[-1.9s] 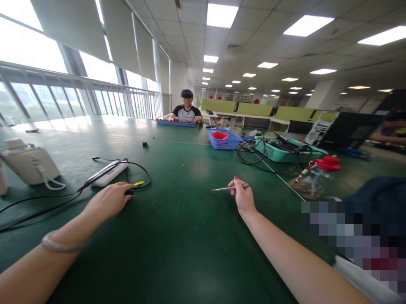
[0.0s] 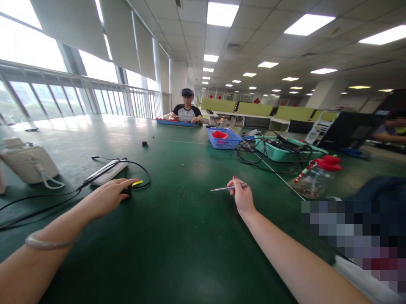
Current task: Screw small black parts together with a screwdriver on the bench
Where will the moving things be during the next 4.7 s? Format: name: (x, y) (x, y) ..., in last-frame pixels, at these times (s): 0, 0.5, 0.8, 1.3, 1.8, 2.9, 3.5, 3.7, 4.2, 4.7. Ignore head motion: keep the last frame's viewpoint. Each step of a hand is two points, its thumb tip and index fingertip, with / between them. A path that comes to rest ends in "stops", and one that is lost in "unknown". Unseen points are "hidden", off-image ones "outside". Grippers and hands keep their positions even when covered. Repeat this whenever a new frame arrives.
left hand: (129, 194)/(138, 180) (128, 195)/(136, 181) (126, 196)/(135, 181) (127, 194)/(136, 184) (127, 195)/(136, 184) (127, 195)/(133, 183) (126, 194)/(133, 179) (126, 195)/(133, 179) (126, 195)/(129, 182) (127, 193)/(130, 185)

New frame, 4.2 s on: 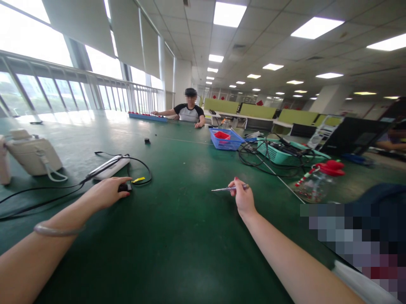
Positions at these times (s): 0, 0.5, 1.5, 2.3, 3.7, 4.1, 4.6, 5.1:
silver screwdriver: (230, 188) (230, 189) (216, 210) (210, 213) (206, 212) stops
larger black plastic housing: (124, 188) (125, 187) (202, 194) (198, 192) stops
left hand: (128, 191)/(131, 178) (129, 189)/(132, 181) (202, 194)/(206, 189) (200, 196)/(204, 186) stops
right hand: (235, 178)/(229, 188) (235, 178)/(229, 188) (210, 206)/(213, 211) (204, 214)/(205, 215) (201, 210)/(202, 212) stops

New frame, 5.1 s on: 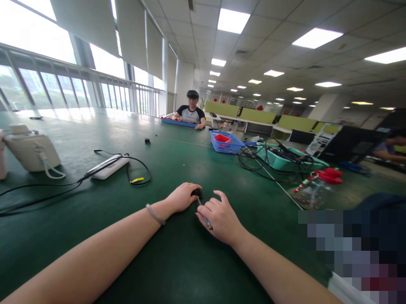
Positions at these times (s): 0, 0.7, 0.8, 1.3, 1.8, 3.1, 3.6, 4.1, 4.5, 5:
silver screwdriver: (205, 215) (205, 212) (205, 210) (208, 208) (212, 203) (214, 201) (213, 204) (216, 199) (214, 199) (219, 194)
small black plastic insert: hidden hidden hidden hidden (203, 193) (214, 189) stops
right hand: (199, 212)/(201, 214) (200, 210)/(201, 212) (200, 210)/(201, 212) (203, 206)/(203, 208) (207, 200)/(207, 204) (209, 197)/(208, 201) (206, 201)/(205, 204) (210, 196)/(209, 201) (208, 198)/(206, 201) (216, 189)/(213, 194)

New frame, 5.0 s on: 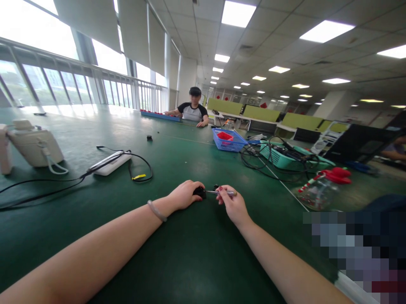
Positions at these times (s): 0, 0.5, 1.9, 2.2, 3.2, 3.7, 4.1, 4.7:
silver screwdriver: (222, 193) (221, 195) (218, 199) (231, 190) (235, 190) stops
larger black plastic housing: (199, 193) (200, 193) (201, 191) (200, 189) (199, 192) (178, 191) (162, 190) (133, 189)
small black plastic insert: (216, 187) (216, 187) (216, 187) (216, 187) (212, 196) (212, 200) hidden hidden
left hand: (201, 198)/(204, 188) (201, 198)/(204, 189) (203, 196)/(207, 184) (202, 192)/(205, 179) (199, 186)/(200, 180) (219, 206)/(216, 195) (211, 207)/(209, 202) (142, 193)/(144, 192)
right hand: (219, 187)/(216, 193) (217, 191)/(214, 196) (212, 196)/(210, 199) (229, 188)/(225, 187) (239, 180)/(234, 189) (241, 179)/(236, 186) stops

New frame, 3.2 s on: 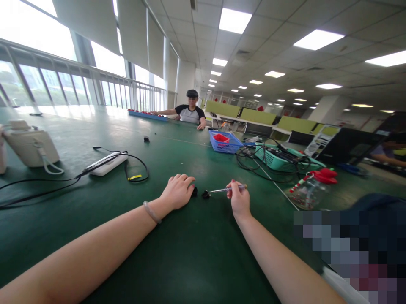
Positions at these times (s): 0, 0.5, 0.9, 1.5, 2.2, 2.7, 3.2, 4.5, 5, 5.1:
larger black plastic housing: (193, 192) (173, 191) (157, 190) (129, 188) (120, 187) (120, 187) (120, 189) (122, 185) (127, 184) (128, 185)
small black plastic insert: (206, 195) (206, 199) hidden hidden (124, 174) (122, 180) hidden hidden hidden hidden
left hand: (194, 186)/(195, 180) (213, 205)/(210, 195) (205, 206)/(203, 202) (137, 193)/(139, 192) (127, 176)/(124, 171) (122, 179)/(129, 176) (122, 186)/(128, 182) (128, 185)/(132, 179) (133, 187)/(137, 182) (133, 187)/(137, 182)

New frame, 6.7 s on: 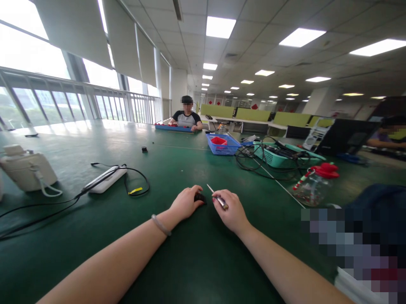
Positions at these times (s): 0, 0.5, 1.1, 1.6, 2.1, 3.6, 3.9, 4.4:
silver screwdriver: (218, 198) (216, 210) (214, 216) (213, 218) (214, 213) (219, 204) (223, 198) (220, 202)
small black plastic insert: hidden (202, 197) (203, 198) (203, 199) (202, 197) (206, 194) (209, 191) (209, 191)
right hand: (215, 199)/(213, 198) (211, 209)/(212, 213) (208, 215)/(209, 217) (207, 216)/(208, 218) (209, 212)/(209, 215) (213, 202)/(213, 206) (217, 197)/(216, 200) (217, 196)/(216, 205)

